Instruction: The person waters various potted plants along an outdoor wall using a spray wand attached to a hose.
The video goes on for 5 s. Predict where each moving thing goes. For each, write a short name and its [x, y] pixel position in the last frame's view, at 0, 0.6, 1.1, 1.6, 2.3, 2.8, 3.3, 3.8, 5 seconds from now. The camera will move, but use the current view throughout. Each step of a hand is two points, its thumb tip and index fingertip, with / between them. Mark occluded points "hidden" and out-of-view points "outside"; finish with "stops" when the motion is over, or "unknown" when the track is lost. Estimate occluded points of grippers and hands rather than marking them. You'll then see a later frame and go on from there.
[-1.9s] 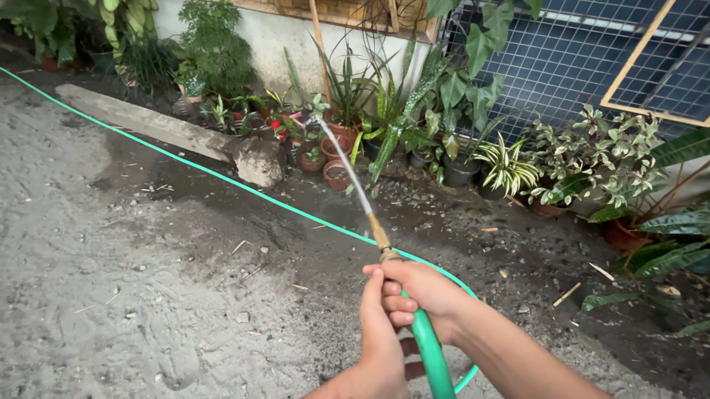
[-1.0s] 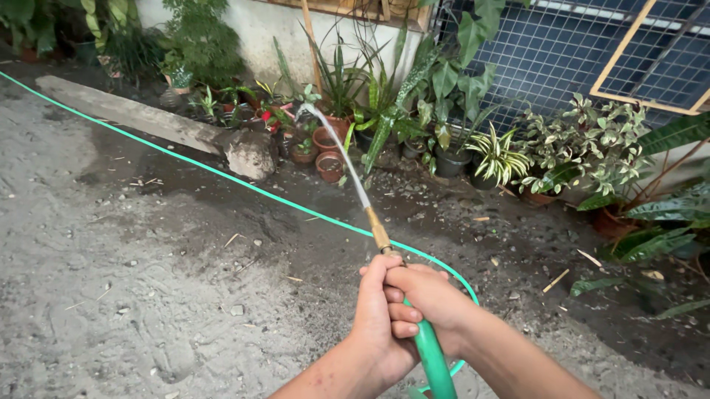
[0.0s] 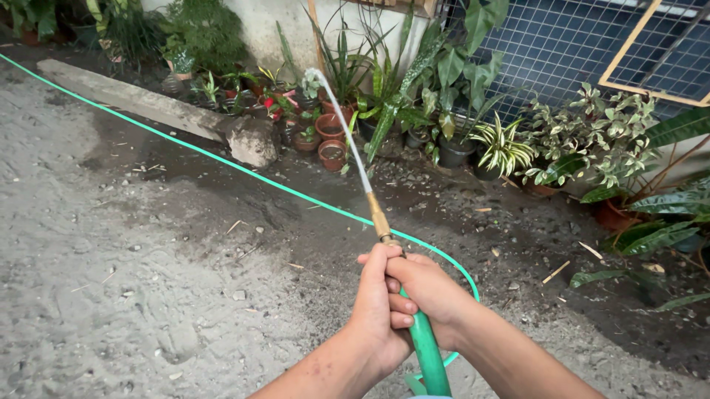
left hand: [388, 244]/[386, 283] [387, 246]/[384, 285] [390, 249]/[388, 286] [395, 249]/[397, 286] [393, 250]/[396, 288] [395, 251]/[400, 289] [391, 253]/[395, 293] [386, 255]/[389, 294] [386, 256]/[387, 297]
right hand: [381, 267]/[357, 260] [371, 261]/[371, 276] [378, 263]/[360, 268] [388, 266]/[364, 263] [389, 270]/[364, 262] [392, 272]/[366, 266] [386, 271]/[361, 269] [382, 277]/[357, 272] [374, 269]/[392, 293]

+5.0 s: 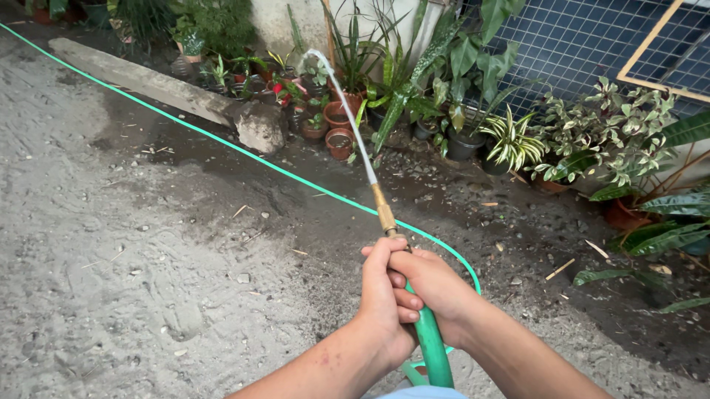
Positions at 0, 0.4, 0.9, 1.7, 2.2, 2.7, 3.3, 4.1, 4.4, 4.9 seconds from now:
right hand: [379, 251]/[395, 274] [378, 248]/[399, 275] [377, 250]/[390, 273] [377, 248]/[373, 264] [380, 254]/[362, 257] [380, 254]/[360, 255] [379, 255]/[356, 252] [381, 249]/[358, 246] [380, 250]/[358, 247] [378, 250]/[361, 253]

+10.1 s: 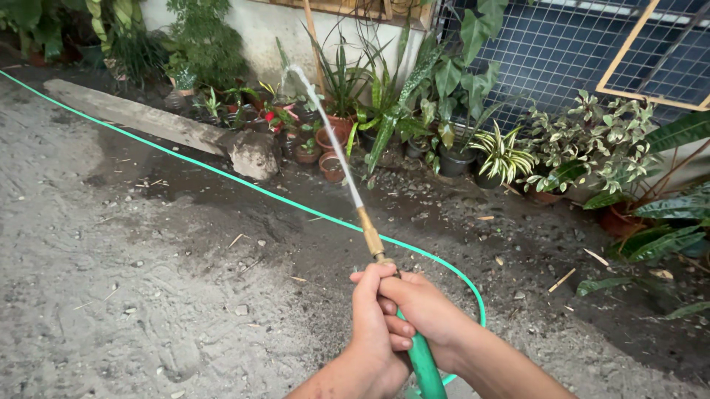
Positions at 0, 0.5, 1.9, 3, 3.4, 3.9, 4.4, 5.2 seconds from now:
green garden hose with brass spray nozzle: [373, 242] [372, 241] [395, 231] [404, 233] [403, 235] [402, 238] [401, 243] [400, 248]
left hand: [379, 264]/[382, 304] [379, 262]/[380, 304] [405, 252]/[411, 288] [416, 257]/[424, 294] [414, 258]/[423, 297] [415, 261]/[423, 301] [414, 267]/[422, 307] [415, 273]/[421, 312]
right hand: [373, 282]/[351, 278] [369, 280]/[371, 294] [405, 273]/[377, 270] [413, 273]/[388, 272] [413, 277]/[386, 275] [411, 278]/[385, 278] [410, 285]/[383, 282] [412, 291]/[384, 287]

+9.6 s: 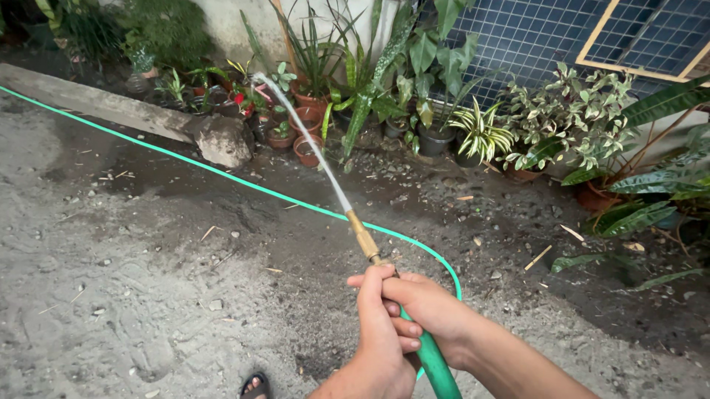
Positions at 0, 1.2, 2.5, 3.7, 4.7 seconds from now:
green garden hose with brass spray nozzle: [366, 243] [359, 245] [369, 240] [364, 243] [346, 244]
left hand: [380, 268]/[389, 305] [376, 269]/[385, 307] [384, 265]/[393, 304] [352, 272]/[383, 309] [339, 276]/[371, 308]
right hand: [378, 289]/[350, 285] [372, 292]/[343, 286] [378, 284]/[350, 284] [367, 284]/[386, 303] [351, 288]/[367, 308]

